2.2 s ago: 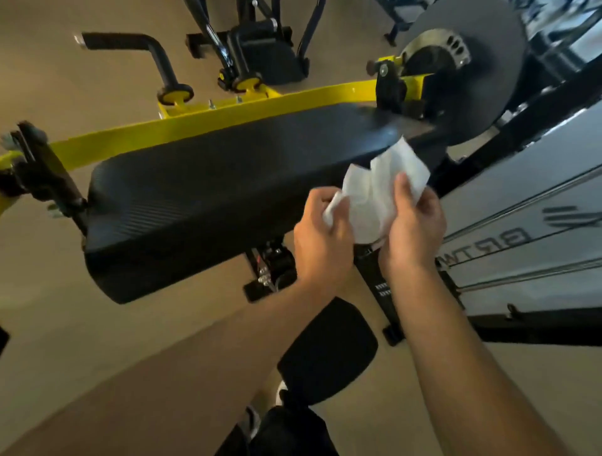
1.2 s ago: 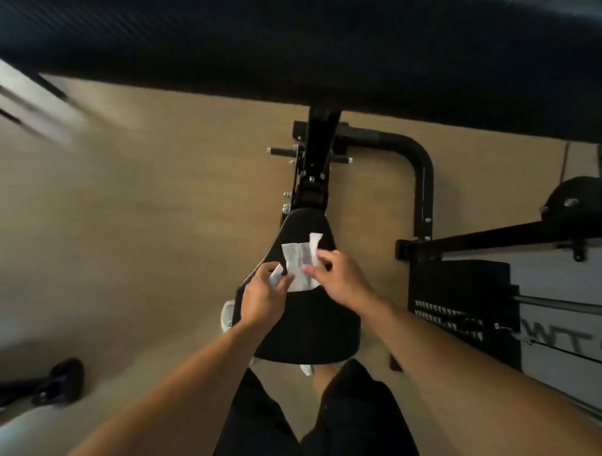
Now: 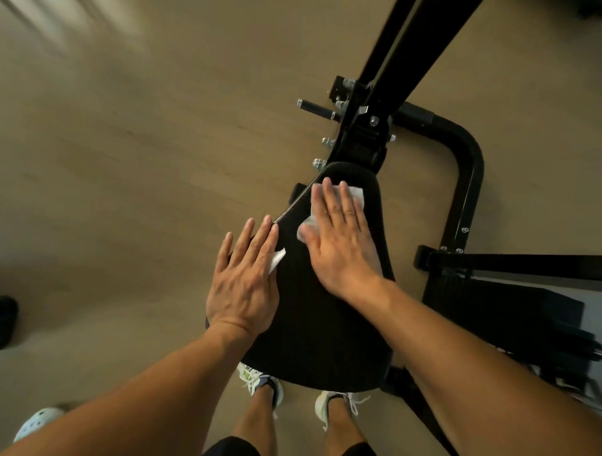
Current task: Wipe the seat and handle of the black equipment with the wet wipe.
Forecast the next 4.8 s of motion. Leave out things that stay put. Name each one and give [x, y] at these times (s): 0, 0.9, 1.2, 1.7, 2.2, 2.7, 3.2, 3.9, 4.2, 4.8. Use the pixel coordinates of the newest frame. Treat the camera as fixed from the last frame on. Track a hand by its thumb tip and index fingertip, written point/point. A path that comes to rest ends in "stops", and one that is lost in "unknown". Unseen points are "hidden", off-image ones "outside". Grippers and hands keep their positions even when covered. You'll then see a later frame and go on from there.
white wet wipe: [331, 209] [337, 248] [283, 307] [249, 256] [266, 242] [363, 290] [365, 314] [276, 229] [274, 232] [272, 238]
crumpled white wet wipe: [276, 260] [264, 250] [221, 270] [172, 366] [204, 367] [266, 311] [277, 296] [282, 293] stops
left hand: [270, 262]/[270, 225] [260, 250]/[255, 218] [200, 260]/[185, 234] [162, 369]/[155, 337] [193, 366]/[187, 336] [270, 305]/[271, 270] [298, 286]/[294, 251] [298, 277]/[254, 247] [298, 278]/[244, 250] [301, 286]/[249, 248]
right hand: [310, 225]/[324, 186] [319, 268]/[320, 224] [272, 340]/[258, 294] [229, 277]/[227, 234] [245, 261]/[253, 219] [345, 309]/[350, 268] [344, 337]/[360, 295] [266, 231]/[258, 207] [250, 252]/[232, 234] [270, 234]/[255, 219]

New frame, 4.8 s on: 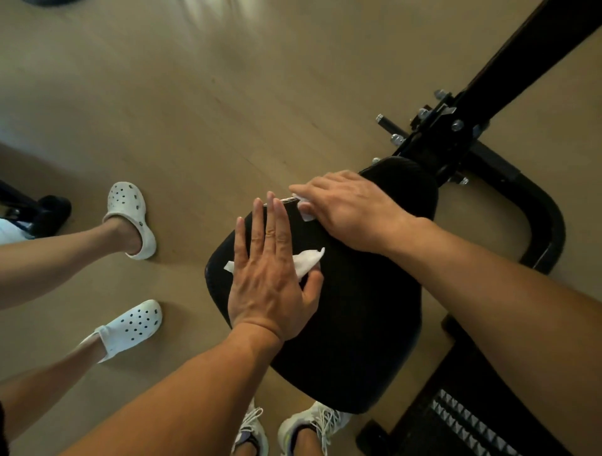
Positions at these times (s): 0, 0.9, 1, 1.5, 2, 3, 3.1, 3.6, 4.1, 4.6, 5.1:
white wet wipe: [305, 208] [400, 232] [412, 204] [405, 217] [360, 170] [377, 296] [356, 341] [320, 235] [334, 245] [277, 325] [272, 320]
crumpled white wet wipe: [296, 263] [289, 265] [288, 264] [288, 265] [288, 264] [287, 254] [294, 253] [223, 301] [183, 312] [201, 334] [186, 337]
left hand: [316, 266]/[279, 203] [319, 265]/[325, 225] [319, 264]/[325, 224] [320, 266]/[325, 225] [318, 263]/[325, 225] [318, 256]/[322, 222] [309, 253]/[316, 225] [195, 293]/[202, 261] [161, 316]/[173, 282] [177, 329]/[187, 299] [183, 347]/[192, 319]
right hand: [304, 201]/[296, 185] [405, 225]/[435, 201] [419, 193]/[450, 175] [417, 202]/[438, 193] [368, 153]/[382, 133] [372, 296]/[403, 261] [340, 350]/[368, 307] [286, 241]/[313, 202] [302, 244]/[332, 208] [288, 357]/[259, 313] [271, 365]/[230, 327]

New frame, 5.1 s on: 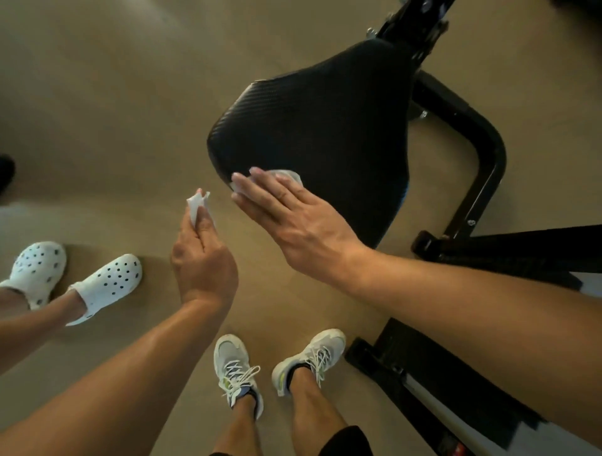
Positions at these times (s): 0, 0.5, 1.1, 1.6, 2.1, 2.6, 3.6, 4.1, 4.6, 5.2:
white wet wipe: [280, 180] [389, 172] [315, 289] outside hidden hidden hidden hidden hidden hidden
crumpled white wet wipe: [198, 204] [290, 254] [269, 361] outside hidden hidden hidden hidden hidden hidden
left hand: [197, 208]/[200, 192] [280, 243]/[288, 232] [251, 347]/[263, 333] outside unknown
right hand: [283, 223]/[241, 190] [389, 169]/[412, 144] [368, 270]/[357, 263] outside unknown

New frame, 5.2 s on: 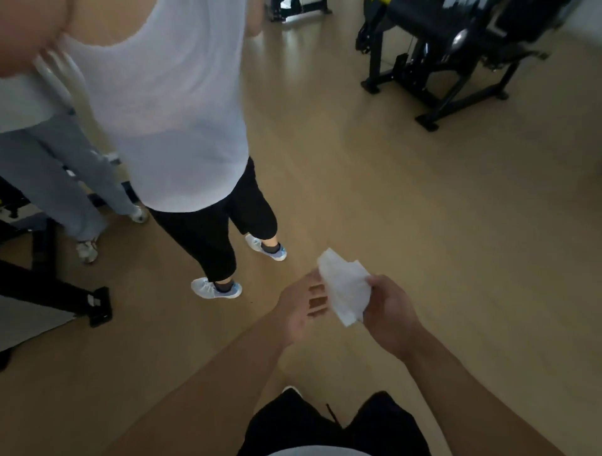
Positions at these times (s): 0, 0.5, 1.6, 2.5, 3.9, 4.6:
white wet wipe: [345, 286] [440, 208] [501, 58] outside outside outside
crumpled white wet wipe: hidden hidden [483, 59] outside hidden hidden
left hand: [319, 272]/[330, 282] [436, 177]/[453, 194] [504, 48]/[495, 59] outside outside outside
right hand: [365, 283]/[348, 280] [458, 207]/[441, 210] [511, 56]/[497, 64] outside outside outside

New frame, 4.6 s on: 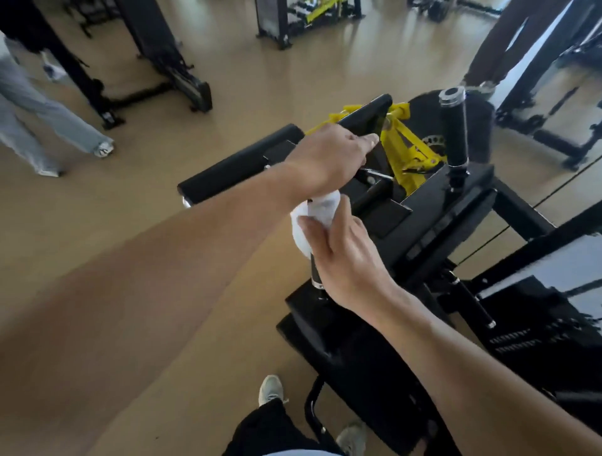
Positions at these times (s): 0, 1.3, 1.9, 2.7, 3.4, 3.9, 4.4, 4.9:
white wet wipe: [313, 219] [312, 233] [315, 258] [312, 225] [308, 230] [385, 256] [419, 266] [462, 229]
left hand: [375, 131]/[360, 164] [360, 127]/[357, 157] [303, 125]/[317, 145] [302, 242]/[308, 252] [273, 239]/[305, 254] [279, 241]/[296, 244] [410, 251]/[413, 232] [422, 250]/[411, 217]
right hand: [304, 219]/[317, 226] [300, 246]/[311, 249] [304, 259]/[316, 261] [300, 231]/[317, 232] [301, 216]/[315, 224] [412, 266]/[391, 270] [397, 293]/[402, 265] [448, 236]/[456, 224]

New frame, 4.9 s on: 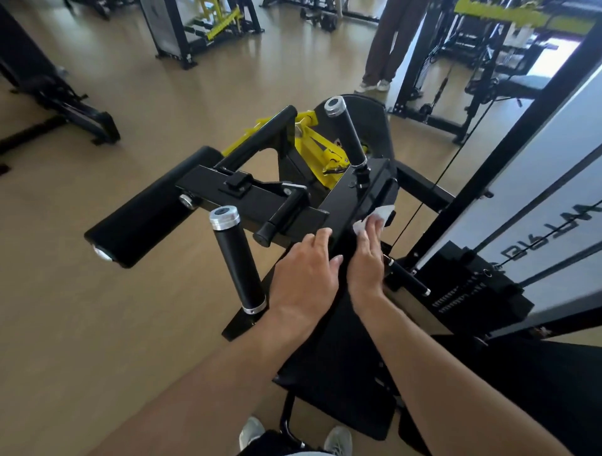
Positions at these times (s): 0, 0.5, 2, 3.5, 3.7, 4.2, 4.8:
white wet wipe: [375, 219] [386, 197] [376, 218] [336, 295] [339, 286] [318, 320] [324, 315]
crumpled white wet wipe: hidden hidden hidden hidden [334, 230] [322, 239] [322, 237]
left hand: [342, 249]/[327, 220] [358, 239]/[338, 195] [372, 188]/[362, 174] [364, 206]/[358, 190] [354, 228]/[348, 207] [337, 231]/[334, 223] [338, 230]/[334, 224]
right hand: [365, 229]/[370, 215] [378, 195]/[396, 186] [360, 230]/[384, 214] [311, 318]/[339, 289] [321, 302]/[344, 278] [304, 333]/[335, 303] [305, 329]/[340, 305]

